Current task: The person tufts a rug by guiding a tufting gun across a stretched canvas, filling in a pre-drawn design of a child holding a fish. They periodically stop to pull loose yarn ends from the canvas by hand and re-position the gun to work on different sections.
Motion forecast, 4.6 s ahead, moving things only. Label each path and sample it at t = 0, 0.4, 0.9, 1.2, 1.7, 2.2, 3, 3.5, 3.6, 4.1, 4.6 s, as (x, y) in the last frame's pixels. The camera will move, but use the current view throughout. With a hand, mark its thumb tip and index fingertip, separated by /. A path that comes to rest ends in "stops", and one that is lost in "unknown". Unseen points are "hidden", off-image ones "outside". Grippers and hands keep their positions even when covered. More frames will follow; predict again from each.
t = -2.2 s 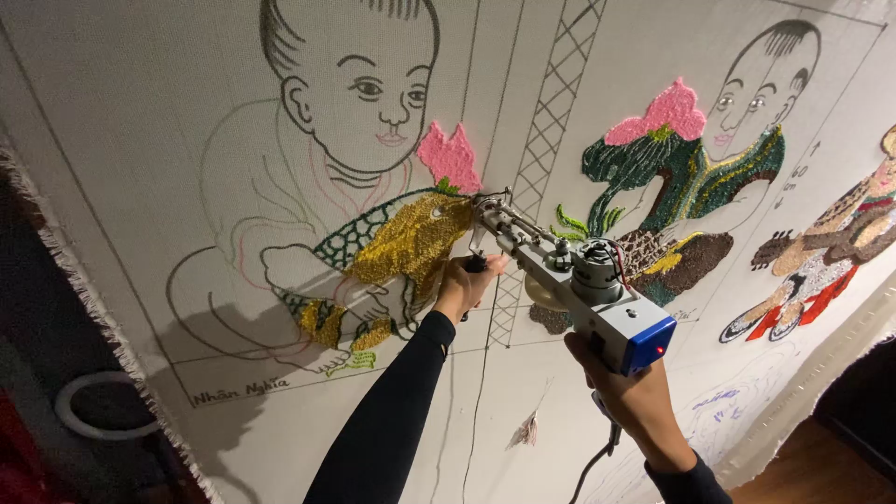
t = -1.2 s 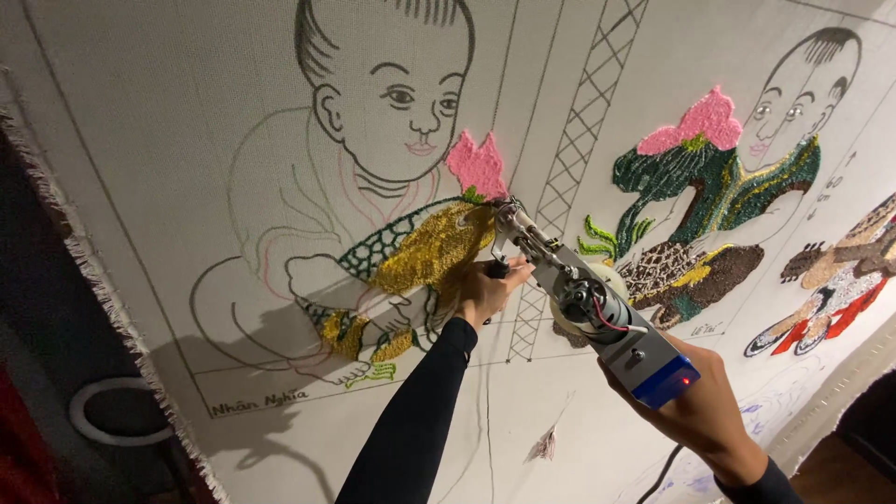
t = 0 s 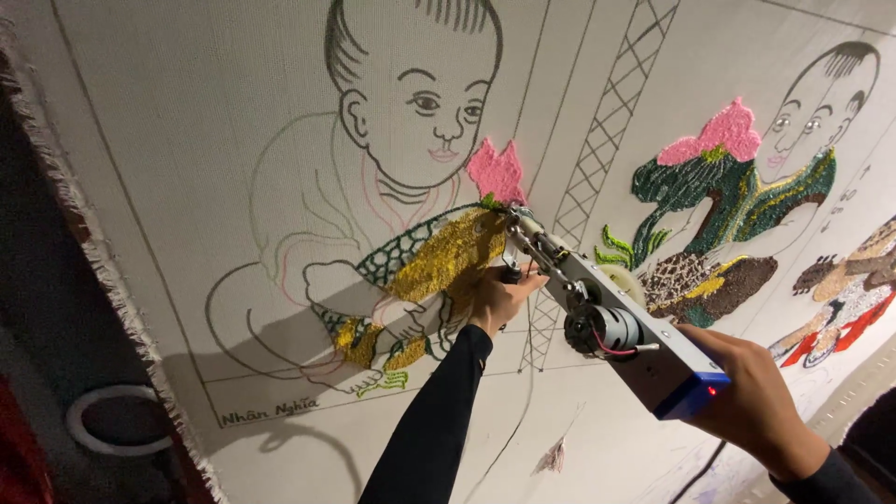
silver and blue tufting gun: (613, 325) (617, 325) (616, 327) (644, 313) (748, 336) (722, 352) (715, 410) (714, 408) (711, 409) (707, 422) (700, 423)
left hand: (541, 279)/(539, 269) (542, 281)/(535, 271) (527, 285)/(534, 275) (547, 280)/(549, 283) (604, 288)/(599, 307) (601, 314)/(589, 313) (519, 235)/(511, 241) (535, 249)/(522, 251) (542, 243)/(526, 245) (535, 259)/(527, 262) (539, 303)/(533, 300)
right hand: (662, 394)/(668, 326) (663, 396)/(669, 322) (667, 393)/(671, 325) (663, 383)/(673, 360) (769, 394)/(732, 386) (745, 418)/(710, 407) (717, 470)/(683, 454) (717, 471)/(685, 461) (713, 473)/(681, 465) (712, 478)/(681, 474) (706, 487)/(672, 480)

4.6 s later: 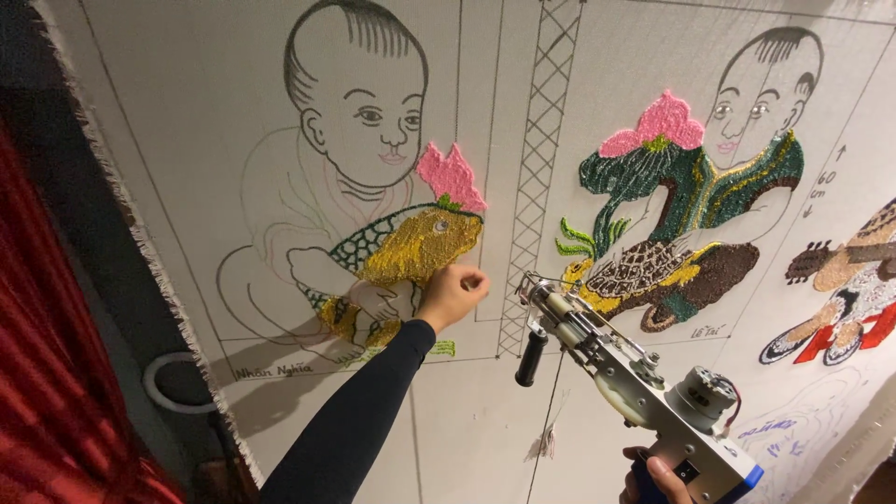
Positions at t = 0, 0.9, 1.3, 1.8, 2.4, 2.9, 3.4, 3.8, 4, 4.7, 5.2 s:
silver and blue tufting gun: (655, 403) (626, 391) (610, 383) (597, 380) (538, 314) (524, 296) (504, 285) (477, 297) (473, 293) (472, 286) (480, 288)
left hand: (485, 281)/(483, 280) (514, 348)/(521, 342) (508, 340)/(511, 339) (491, 347)/(493, 355) (452, 297)/(458, 303) (447, 291)/(449, 301) (437, 282)/(440, 294) (408, 275)/(397, 295) (398, 270)/(388, 286) (399, 267)/(384, 280) (404, 265)/(393, 285)
right hand: (652, 462)/(628, 457) (636, 454)/(608, 447) (623, 440)/(593, 437) (608, 441)/(578, 438) (536, 366)/(519, 372) (514, 341)/(501, 351) (480, 334)/(478, 345) (430, 340)/(420, 348) (433, 334)/(422, 345) (428, 328)/(420, 340) (431, 340)/(429, 347)

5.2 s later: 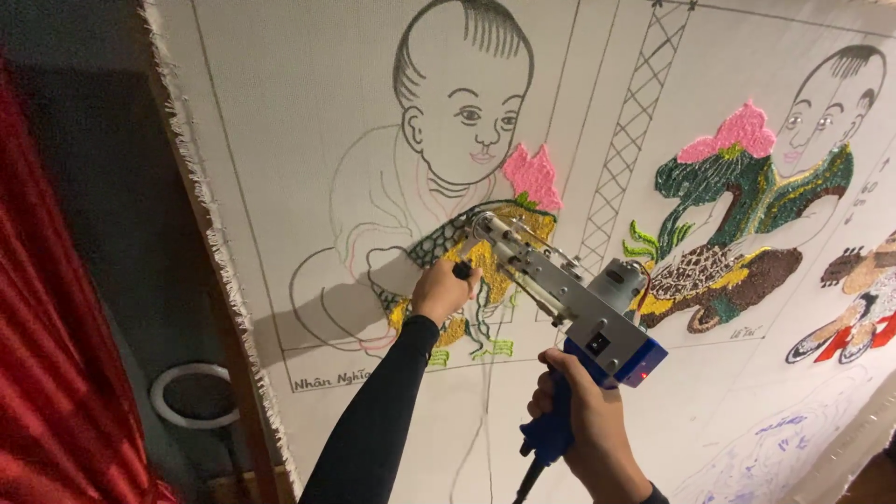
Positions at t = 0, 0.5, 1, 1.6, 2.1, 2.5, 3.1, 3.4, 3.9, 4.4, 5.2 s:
silver and blue tufting gun: (582, 300) (570, 308) (578, 311) (646, 316) (665, 324) (649, 314) (637, 303) (615, 296) (571, 290) (575, 289) (646, 305)
left hand: (481, 273)/(466, 292) (489, 274)/(484, 298) (491, 269)/(481, 292) (544, 293)/(545, 289) (551, 295)/(554, 299) (546, 302)/(547, 308) (543, 302)/(540, 312) (534, 291)/(530, 304) (498, 271)/(497, 281) (495, 268)/(490, 285) (540, 287)/(543, 295)
right hand: (554, 355)/(546, 362) (555, 365)/(561, 374) (559, 367)/(568, 386) (640, 389)/(624, 367) (660, 393)/(639, 372) (650, 386)/(632, 363) (638, 373)/(623, 356) (615, 364)/(609, 344) (585, 353)/(590, 331) (584, 350)/(586, 326) (653, 378)/(641, 350)

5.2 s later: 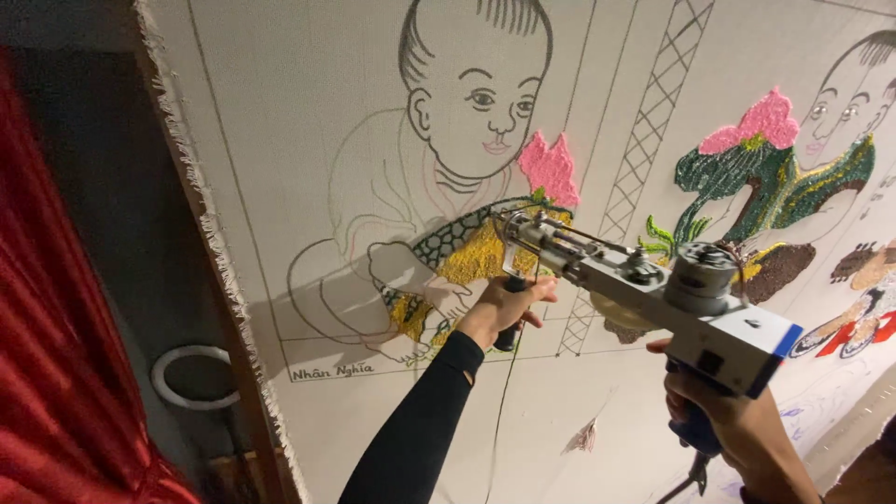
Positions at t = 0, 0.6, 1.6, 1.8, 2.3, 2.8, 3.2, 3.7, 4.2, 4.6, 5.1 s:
silver and blue tufting gun: (662, 304) (687, 308) (645, 285) (617, 278) (601, 282) (605, 282) (613, 286) (619, 294) (689, 333) (673, 333) (659, 322)
left hand: (550, 283)/(551, 291) (565, 283)/(564, 290) (546, 282)/(532, 295) (530, 271)/(520, 288) (517, 262)/(516, 275) (511, 258)/(504, 276) (508, 259)/(506, 267) (509, 262)/(501, 272) (568, 291)/(571, 296) (557, 298)/(559, 304) (545, 299)/(542, 310)
right hand: (669, 381)/(656, 350) (695, 393)/(674, 356) (660, 358)/(649, 335) (639, 348)/(642, 311) (621, 347)/(617, 318) (621, 354)/(619, 328) (608, 357)/(600, 339) (605, 366)/(597, 346) (686, 408)/(657, 378) (670, 410)/(643, 382) (655, 395)/(634, 373)

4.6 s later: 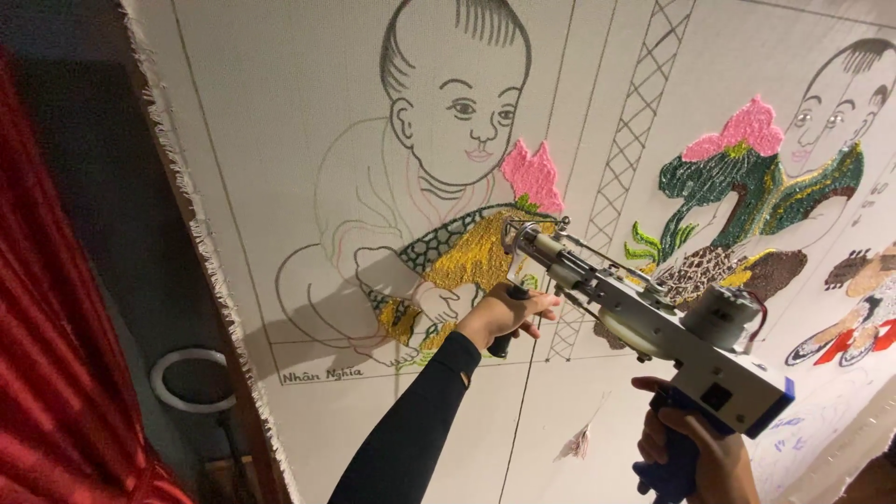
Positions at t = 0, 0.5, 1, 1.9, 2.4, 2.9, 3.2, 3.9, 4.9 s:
silver and blue tufting gun: (668, 336) (654, 325) (640, 304) (606, 293) (608, 284) (613, 293) (660, 315) (700, 358) (706, 382)
left hand: (553, 300)/(555, 306) (541, 302)/(538, 312) (534, 285)/(531, 294) (501, 264)/(481, 269) (504, 259)/(483, 264) (510, 258)/(499, 266) (545, 286)/(544, 279) (507, 211)/(489, 212) (492, 200)/(489, 210)
right hand: (664, 413)/(639, 385) (649, 397)/(629, 376) (630, 378)/(612, 356) (581, 354)/(580, 353) (587, 353)/(585, 348) (595, 366)/(593, 354) (647, 399)/(634, 365) (694, 443)/(661, 406) (709, 461)/(672, 427)

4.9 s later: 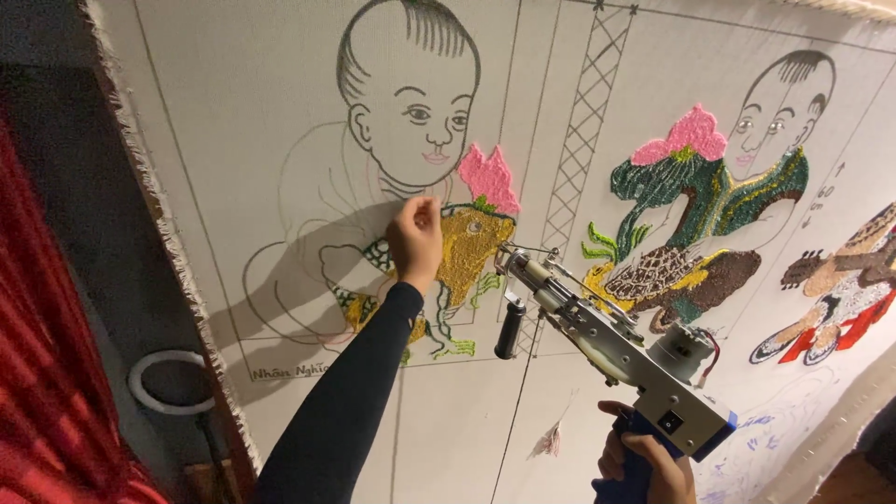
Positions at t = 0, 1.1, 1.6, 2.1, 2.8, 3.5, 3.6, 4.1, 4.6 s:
silver and blue tufting gun: (633, 364) (637, 374) (633, 378) (633, 380) (634, 386) (626, 385) (627, 387) (554, 396) (515, 394)
left hand: (436, 198)/(435, 207) (449, 210)/(438, 210) (432, 201)/(427, 201) (455, 200)/(453, 198) (443, 212)/(448, 208) (428, 227)/(422, 218) (428, 232)/(421, 217) (455, 397)/(442, 368) (423, 394)/(428, 396)
right hand: (631, 436)/(605, 408) (634, 450)/(610, 421) (632, 452)/(609, 425) (632, 455)/(607, 426) (634, 461)/(610, 431) (631, 460)/(605, 430) (632, 462)/(608, 434) (578, 481)/(546, 454) (572, 431)/(519, 448)

